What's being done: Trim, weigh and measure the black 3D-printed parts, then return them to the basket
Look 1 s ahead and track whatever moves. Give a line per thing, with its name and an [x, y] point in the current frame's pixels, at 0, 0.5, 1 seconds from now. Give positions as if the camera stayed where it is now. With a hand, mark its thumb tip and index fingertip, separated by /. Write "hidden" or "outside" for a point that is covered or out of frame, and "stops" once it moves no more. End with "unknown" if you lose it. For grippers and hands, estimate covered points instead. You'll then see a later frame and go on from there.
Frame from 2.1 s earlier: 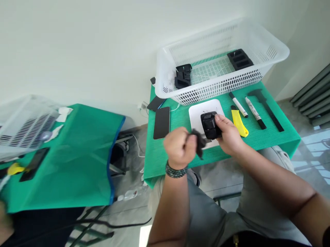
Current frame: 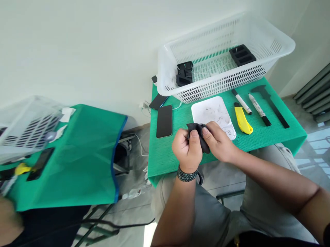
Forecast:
black 3D-printed part: [204, 139] [210, 133] [211, 132]
black sandpaper piece: [193, 130] [215, 137] [162, 121]
left hand: [196, 131]/[193, 144] [216, 137]/[213, 137] [157, 128]/[166, 135]
right hand: [198, 129]/[204, 137] [208, 117]/[204, 125] [209, 119]/[204, 128]

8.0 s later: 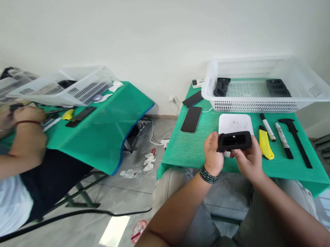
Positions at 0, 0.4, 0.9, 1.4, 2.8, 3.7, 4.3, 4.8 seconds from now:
black 3D-printed part: [235, 141] [236, 141] [229, 142] [230, 140] [230, 146] [243, 134] [243, 139] [235, 139]
black sandpaper piece: [220, 144] [221, 144] [216, 140] [218, 144] [214, 143] [218, 140] [214, 135] [212, 132]
left hand: [216, 130]/[221, 145] [219, 130]/[219, 146] [216, 125]/[213, 140] [223, 129]/[216, 143] [219, 127]/[213, 139] [212, 128]/[208, 142] [218, 131]/[220, 127] [234, 141]/[230, 139]
right hand: [232, 148]/[238, 139] [230, 146]/[237, 140] [223, 155]/[233, 142] [224, 150]/[239, 145] [227, 152]/[226, 138] [235, 137]/[241, 126] [248, 136]/[241, 137] [252, 134]/[244, 141]

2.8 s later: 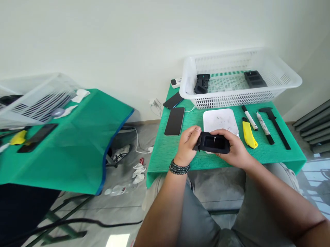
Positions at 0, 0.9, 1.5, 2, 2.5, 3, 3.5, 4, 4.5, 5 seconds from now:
black 3D-printed part: [214, 143] [226, 129] [227, 134] [218, 135] [218, 142] [197, 126] [198, 121] [209, 124] [215, 124] [216, 131]
black sandpaper piece: [197, 143] [201, 139] [199, 135] [197, 132] stops
white marker with black cap: [265, 128] [265, 128] [265, 128] [265, 128] [265, 128] [265, 128] [265, 128] [262, 140] [245, 147] [266, 142]
left hand: [201, 126]/[198, 139] [194, 128]/[192, 143] [201, 130]/[203, 125] [215, 138]/[214, 136] [216, 152]/[217, 146] [199, 132]/[199, 127] [193, 122]/[196, 124] [196, 125]/[203, 125] [205, 125]/[206, 131] [206, 128]/[211, 133]
right hand: [213, 150]/[210, 136] [219, 133]/[223, 121] [230, 130]/[225, 132] [233, 128]/[227, 136] [231, 128]/[226, 141] [245, 119]/[253, 100] [260, 124]/[261, 111] [240, 133]/[234, 129] [226, 135]/[227, 139] [240, 130]/[240, 134]

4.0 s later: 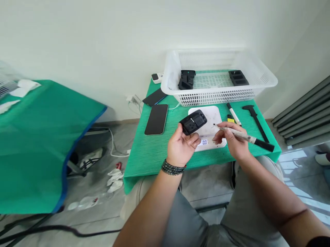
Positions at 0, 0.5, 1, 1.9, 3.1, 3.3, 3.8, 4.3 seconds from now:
black 3D-printed part: [193, 122] [200, 122] [201, 129] [203, 138] [199, 129] [200, 126] [202, 126] [195, 126]
white marker with black cap: [244, 136] [230, 143] [248, 137] [251, 129] [247, 144] [234, 156] [228, 165] [244, 134]
left hand: [180, 123]/[187, 123] [189, 123]/[191, 130] [190, 126]/[195, 131] [193, 133]/[195, 136] [196, 131]/[192, 142] [190, 126]/[189, 144] [199, 135]/[197, 146] [191, 131]/[190, 144]
right hand: [224, 130]/[218, 127] [211, 133]/[212, 137] [224, 127]/[224, 131] [225, 126]/[227, 133] [232, 127]/[229, 125] [212, 145]/[208, 144] [205, 149]/[201, 145] [222, 131]/[223, 139]

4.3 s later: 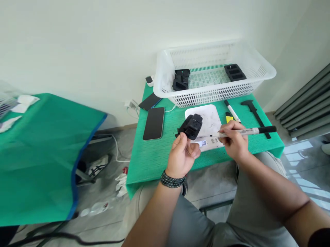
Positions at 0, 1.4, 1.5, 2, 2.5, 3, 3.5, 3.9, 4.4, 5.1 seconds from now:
black 3D-printed part: [191, 127] [208, 188] [204, 177] [163, 116] [215, 78] [225, 81] [218, 81] [222, 84] [220, 83] [220, 82]
white marker with black cap: [243, 132] [246, 120] stops
left hand: [187, 133]/[188, 146] [201, 193]/[204, 181] [197, 184]/[205, 176] [172, 136]/[177, 127] [182, 132]/[186, 134] [190, 133]/[196, 135] [193, 135]/[198, 135] [194, 135]/[200, 136] [195, 135]/[201, 137] [173, 137]/[182, 138]
right hand: [220, 130]/[221, 138] [214, 183]/[214, 174] [208, 174]/[210, 167] [188, 118]/[191, 114] [219, 85]/[221, 79] [224, 81]/[222, 77] [220, 86]/[219, 86] [220, 88]/[223, 90] [216, 79]/[219, 82] [180, 87]/[174, 84]

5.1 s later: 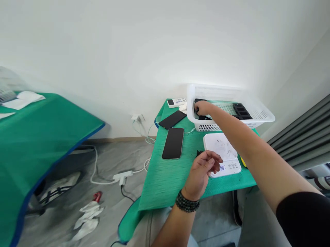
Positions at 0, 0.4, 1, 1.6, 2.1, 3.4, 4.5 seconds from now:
black 3D-printed part: [198, 108] [204, 103] [254, 203] outside [241, 211] [221, 134] [222, 139]
left hand: [218, 157]/[216, 160] [217, 162]/[215, 161] [249, 212]/[251, 194] outside/[225, 230] [229, 204]/[226, 193] [216, 140]/[212, 135] [217, 135]/[207, 147]
right hand: [199, 115]/[194, 111] [206, 104]/[204, 98] [261, 189]/[254, 183] [255, 245]/[241, 231] [247, 206]/[239, 193] [228, 137]/[225, 135] [227, 135]/[231, 144]

